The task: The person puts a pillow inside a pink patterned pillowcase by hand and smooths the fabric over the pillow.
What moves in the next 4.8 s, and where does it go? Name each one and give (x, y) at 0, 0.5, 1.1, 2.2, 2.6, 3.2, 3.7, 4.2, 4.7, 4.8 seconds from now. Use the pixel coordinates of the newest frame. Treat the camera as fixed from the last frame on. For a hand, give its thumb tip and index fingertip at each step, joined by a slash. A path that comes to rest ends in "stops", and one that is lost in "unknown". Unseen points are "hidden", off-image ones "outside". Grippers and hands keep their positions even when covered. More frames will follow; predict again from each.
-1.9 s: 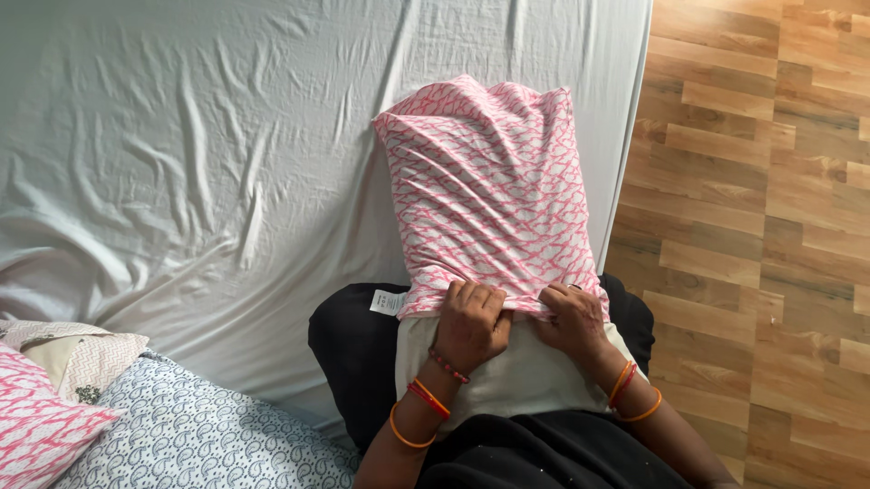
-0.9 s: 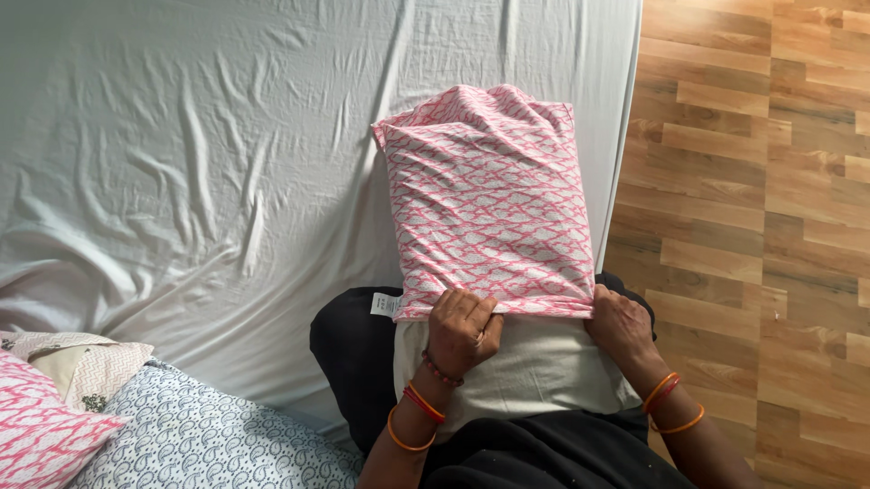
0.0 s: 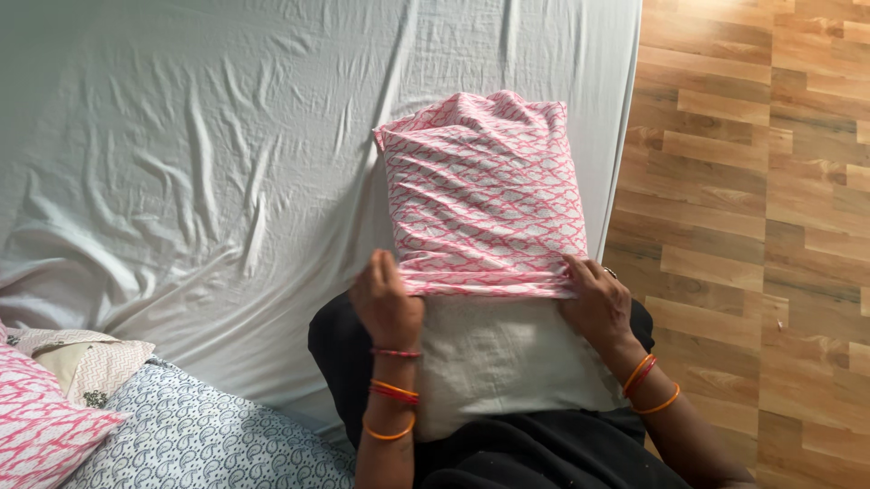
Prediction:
pink patterned pillowcase: (481, 198) (494, 216) (487, 211) (486, 199) (480, 196) (484, 193) (500, 230) (497, 234) (488, 222) (487, 222)
off-white pillow: (508, 356) (520, 373) (517, 369) (505, 357) (520, 347) (517, 345) (523, 384) (522, 388) (502, 365) (503, 365)
left hand: (397, 280)/(388, 252) (417, 333)/(415, 312) (437, 326)/(426, 297) (440, 284)/(430, 258) (441, 290)/(441, 262) (414, 277)/(415, 255) (418, 341)/(420, 327) (430, 352)/(429, 326) (387, 220)/(380, 226) (392, 222)/(392, 230)
right hand: (565, 296)/(565, 258) (591, 304)/(593, 299) (583, 294)/(594, 255) (497, 275)/(490, 227) (564, 247)/(568, 210) (583, 254)/(590, 234) (600, 315)/(607, 299) (601, 332)/(602, 303) (520, 213)/(543, 184) (529, 211)/(548, 193)

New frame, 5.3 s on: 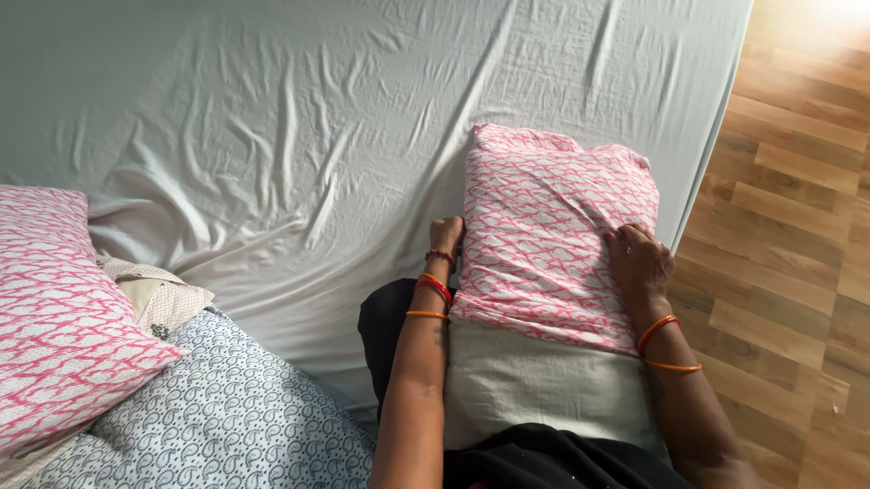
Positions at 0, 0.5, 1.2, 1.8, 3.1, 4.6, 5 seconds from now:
left hand: (457, 221)/(465, 228) (462, 212)/(470, 221) (469, 203)/(473, 207) (486, 214)/(491, 224) (470, 210)/(467, 225) (488, 230)/(485, 235) (480, 242)/(473, 249)
right hand: (608, 233)/(618, 232) (623, 236)/(624, 234) (627, 239)/(633, 241) (648, 258)/(653, 261) (554, 213)/(566, 210) (587, 262)/(594, 263) (639, 234)/(665, 222)

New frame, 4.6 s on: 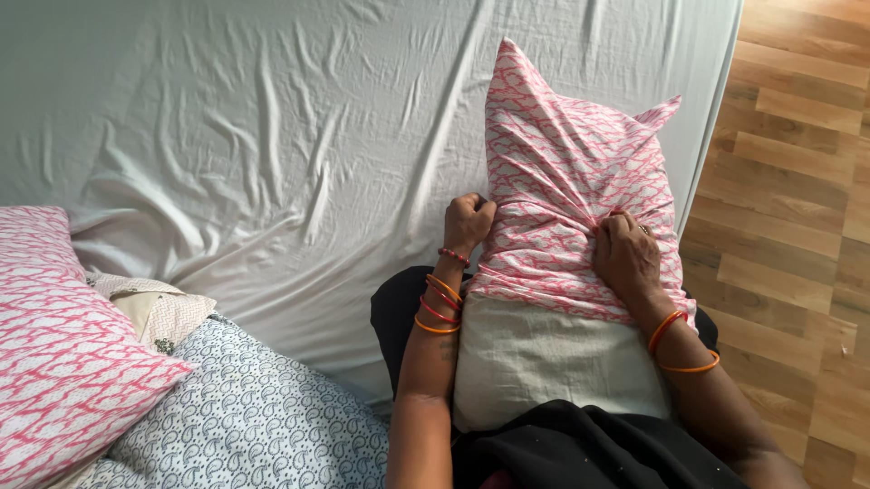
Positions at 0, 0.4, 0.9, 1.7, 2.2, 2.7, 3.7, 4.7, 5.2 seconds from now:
pink patterned pillowcase: (576, 201) (568, 205) (563, 205) (575, 210) (561, 206) (552, 210) (565, 211) (548, 192) (546, 205)
off-white pillow: (560, 359) (572, 357) (569, 355) (573, 360) (567, 360) (546, 363) (539, 362) (586, 381) (596, 390)
left hand: (490, 205)/(488, 211) (484, 218)/(477, 227) (479, 195)/(467, 201) (475, 203)/(474, 208) (489, 217)/(481, 207) (478, 243)/(474, 246) (470, 244)/(473, 242) (519, 274)/(508, 245) (546, 304)/(547, 302)
right hand: (597, 227)/(604, 227) (646, 192)/(671, 178) (660, 214)/(662, 226) (665, 217)/(658, 232) (663, 260)/(663, 269) (565, 244)/(568, 238) (600, 259)/(598, 250) (666, 278)/(659, 278) (647, 259)/(644, 236)

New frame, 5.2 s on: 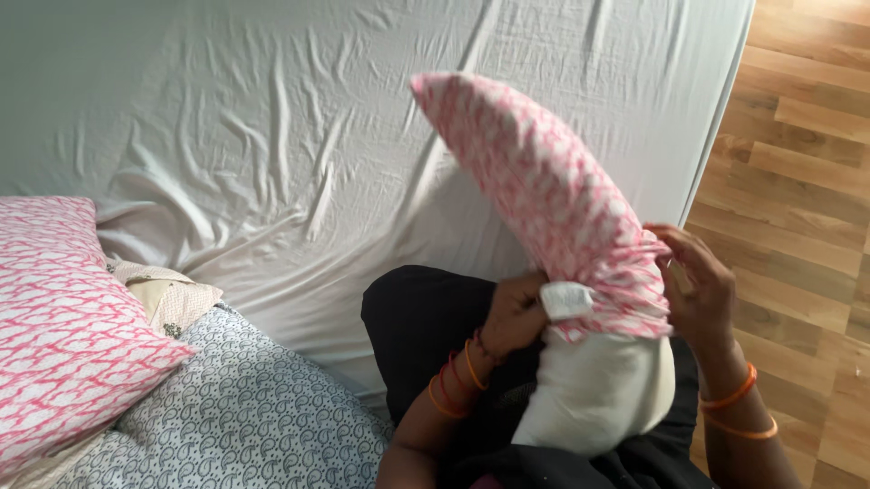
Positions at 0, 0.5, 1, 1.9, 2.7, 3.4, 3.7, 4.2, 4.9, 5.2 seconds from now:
pink patterned pillowcase: (560, 204) (525, 209) (580, 195) (577, 199) (588, 244) (592, 231) (598, 233) (595, 230) (569, 235) (572, 240)
off-white pillow: (598, 388) (583, 384) (554, 345) (575, 356) (580, 394) (571, 383) (563, 376) (563, 375) (558, 380) (559, 382)
left hand: (555, 301)/(555, 300) (516, 281)/(528, 279) (449, 211)/(449, 207) (573, 293)/(578, 280) (547, 386)/(532, 382) (547, 338)/(536, 338) (504, 183)/(497, 170) (491, 223)/(487, 230) (467, 249)/(458, 262) (464, 247)/(456, 259)
right hand: (658, 261)/(656, 238) (617, 232)/(623, 262) (534, 287)/(539, 280) (673, 241)/(663, 266) (670, 319)/(666, 338) (675, 271)/(671, 283) (683, 247)/(690, 245) (682, 265)/(680, 274) (665, 245)/(663, 258) (667, 266)/(667, 281)

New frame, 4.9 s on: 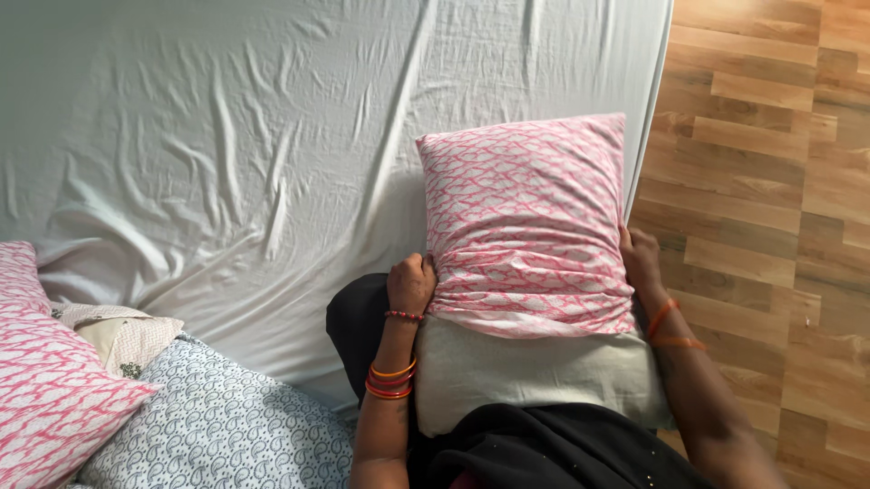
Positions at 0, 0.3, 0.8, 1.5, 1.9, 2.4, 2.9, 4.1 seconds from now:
pink patterned pillowcase: (527, 228) (530, 233) (532, 224) (527, 216) (524, 202) (523, 208) (522, 211) (522, 198)
off-white pillow: (536, 372) (537, 374) (529, 366) (537, 365) (522, 346) (531, 357) (528, 361) (512, 343)
left hand: (429, 256)/(422, 271) (426, 255)/(419, 269) (465, 252)/(469, 241) (503, 330)/(484, 283) (447, 263)/(448, 235) (500, 306)/(494, 278) (424, 287)/(420, 267) (405, 262)/(433, 244)
right hand: (619, 224)/(619, 237) (624, 245)/(626, 259) (570, 257)/(575, 241) (575, 326)/(577, 280) (575, 292)/(577, 271) (541, 273)/(542, 243) (583, 285)/(582, 254) (634, 285)/(624, 285)

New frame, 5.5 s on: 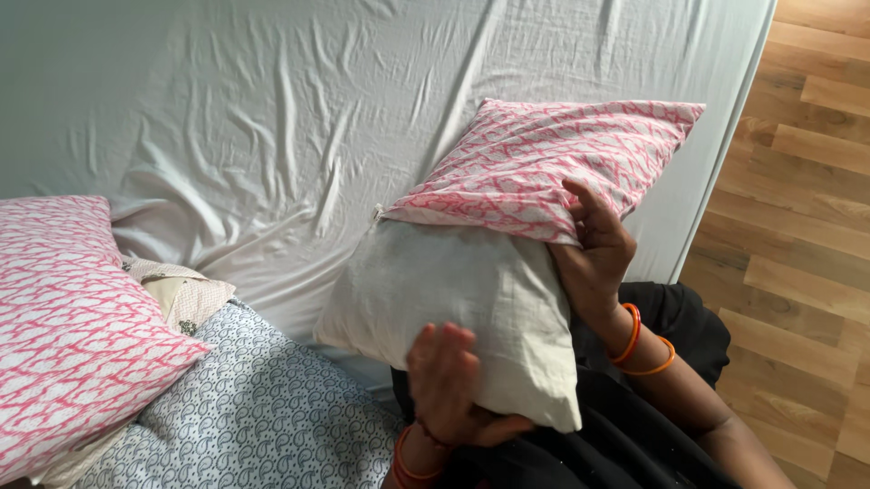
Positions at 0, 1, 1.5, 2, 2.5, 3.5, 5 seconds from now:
pink patterned pillowcase: (557, 170) (569, 193) (569, 194) (563, 198) (562, 218) (564, 219) (581, 167)
off-white pillow: (459, 302) (455, 280) (481, 299) (483, 315) (463, 323) (464, 326) (584, 280)
left hand: (527, 418)/(466, 352) (572, 307)/(565, 289) (621, 339)/(625, 300) (600, 396)/(610, 379) (594, 415)/(606, 406) (362, 318)/(341, 317) (501, 307)/(495, 268)
right hand: (546, 223)/(570, 183) (601, 295)/(611, 284) (663, 309)/(658, 272) (622, 316)/(620, 287) (540, 352)/(549, 351) (537, 353)/(540, 348) (603, 282)/(640, 222)

